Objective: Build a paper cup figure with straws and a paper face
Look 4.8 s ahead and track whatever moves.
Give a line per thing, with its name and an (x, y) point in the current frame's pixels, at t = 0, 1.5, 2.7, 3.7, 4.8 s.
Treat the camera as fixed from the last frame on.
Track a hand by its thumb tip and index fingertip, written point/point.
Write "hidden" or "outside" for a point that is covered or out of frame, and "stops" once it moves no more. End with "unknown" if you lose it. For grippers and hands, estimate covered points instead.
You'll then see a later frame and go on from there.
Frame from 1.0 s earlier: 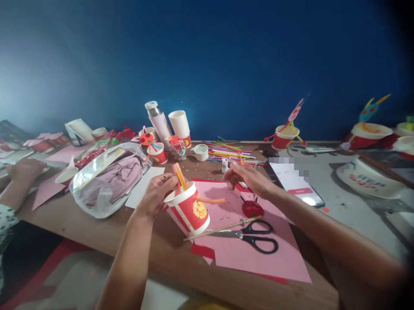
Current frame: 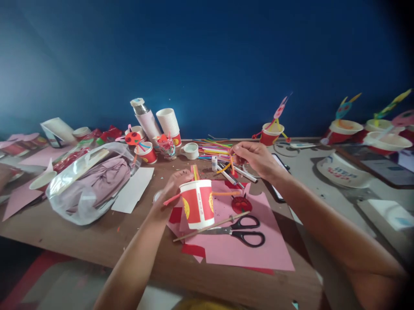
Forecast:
red paper cup with straws: (198, 204) (194, 213) (204, 240) (197, 232) (190, 168)
red paper face with pink antennae: (241, 205) (239, 206) (219, 186) (221, 178) (216, 199)
left hand: (188, 178)/(189, 177) (190, 180)/(191, 180) (216, 203)/(218, 203) (205, 197)/(207, 195) (170, 169)/(167, 169)
right hand: (233, 148)/(231, 156) (236, 196)/(239, 196) (222, 176)/(224, 177) (224, 167)/(227, 169) (230, 166)/(231, 171)

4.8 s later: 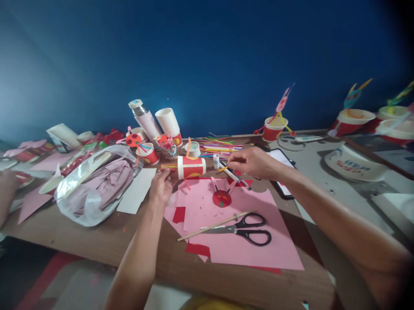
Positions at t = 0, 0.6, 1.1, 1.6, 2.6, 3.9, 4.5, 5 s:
red paper cup with straws: (191, 167) (181, 165) (191, 164) (194, 162) stops
roll of clear tape: (163, 199) (163, 199) (163, 199) (163, 199) (172, 198) (201, 191) (200, 197) (198, 197)
left hand: (172, 169)/(168, 170) (170, 164)/(169, 161) (183, 153)/(185, 154) (173, 158)/(172, 149) (173, 208)/(170, 189) (200, 199)/(201, 193) (190, 200)/(200, 197) (191, 199)/(197, 196)
right hand: (231, 164)/(233, 169) (214, 214)/(215, 219) (212, 225)/(213, 226) (212, 228)/(212, 231) (202, 209)/(202, 213) (208, 188)/(205, 183) (202, 198)/(201, 194) (201, 197)/(199, 191)

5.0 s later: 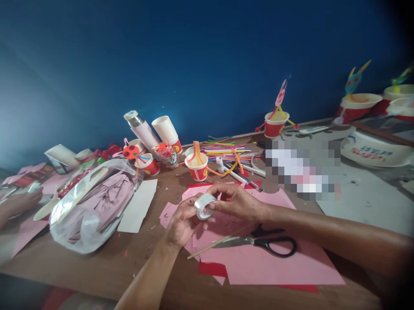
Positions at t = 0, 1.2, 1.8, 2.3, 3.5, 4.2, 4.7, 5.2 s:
left hand: (198, 210)/(204, 205) (202, 212)/(208, 211) (201, 215)/(207, 212) (200, 218)/(205, 214) (201, 219)/(209, 213) (198, 209)/(206, 207) (202, 204)/(209, 202) (201, 211)/(205, 206)
right hand: (209, 206)/(206, 200) (211, 208)/(206, 204) (210, 210)/(207, 206) (210, 211)/(208, 207) (212, 212)/(206, 209) (211, 206)/(207, 199) (211, 205)/(208, 200) (210, 209)/(204, 202)

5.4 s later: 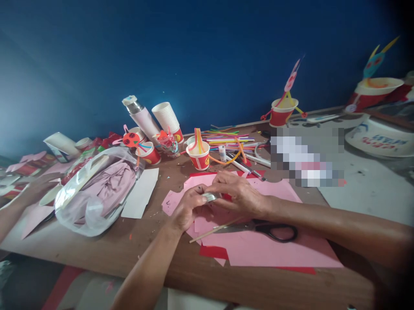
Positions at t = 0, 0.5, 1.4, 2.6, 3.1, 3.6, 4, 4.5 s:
right hand: (212, 198)/(205, 192) (214, 195)/(211, 190) (214, 194)/(212, 189) (211, 198)/(212, 195) (213, 200)/(211, 196) (214, 198)/(216, 196) (214, 194)/(215, 192) (216, 194)/(214, 192)

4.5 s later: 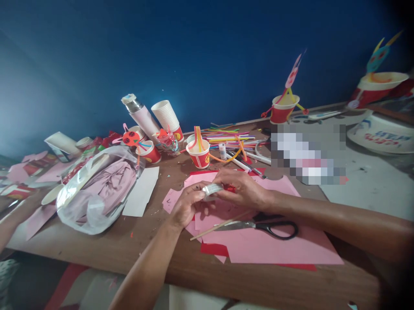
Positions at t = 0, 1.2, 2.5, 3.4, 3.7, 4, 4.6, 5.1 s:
left hand: (205, 195)/(211, 191) (202, 186)/(208, 187) (211, 194)/(212, 181) (201, 186)/(214, 177) (202, 188)/(214, 176) (202, 187)/(214, 176) (204, 189)/(215, 177) (204, 187)/(216, 180)
right hand: (216, 192)/(214, 190) (215, 191)/(215, 189) (215, 200)/(218, 200) (221, 199)/(217, 200) (226, 200)/(218, 203) (225, 201)/(217, 202) (228, 199)/(219, 203) (221, 202)/(218, 202)

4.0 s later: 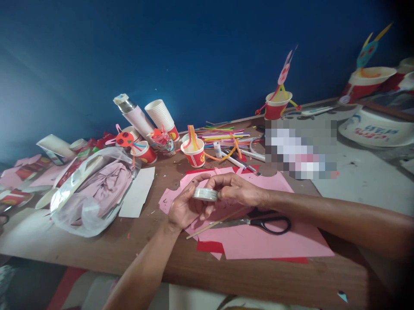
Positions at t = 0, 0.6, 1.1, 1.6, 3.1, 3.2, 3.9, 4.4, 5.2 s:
left hand: (195, 186)/(208, 174) (198, 188)/(209, 175) (197, 186)/(210, 179) (193, 182)/(207, 177) (201, 200)/(205, 200) (201, 201)/(206, 200) (200, 196)/(209, 197) (199, 202)/(207, 200) (198, 199)/(207, 199)
right hand: (218, 199)/(210, 201) (221, 197)/(213, 202) (214, 200)/(211, 201) (212, 200)/(207, 200) (210, 195)/(204, 189) stops

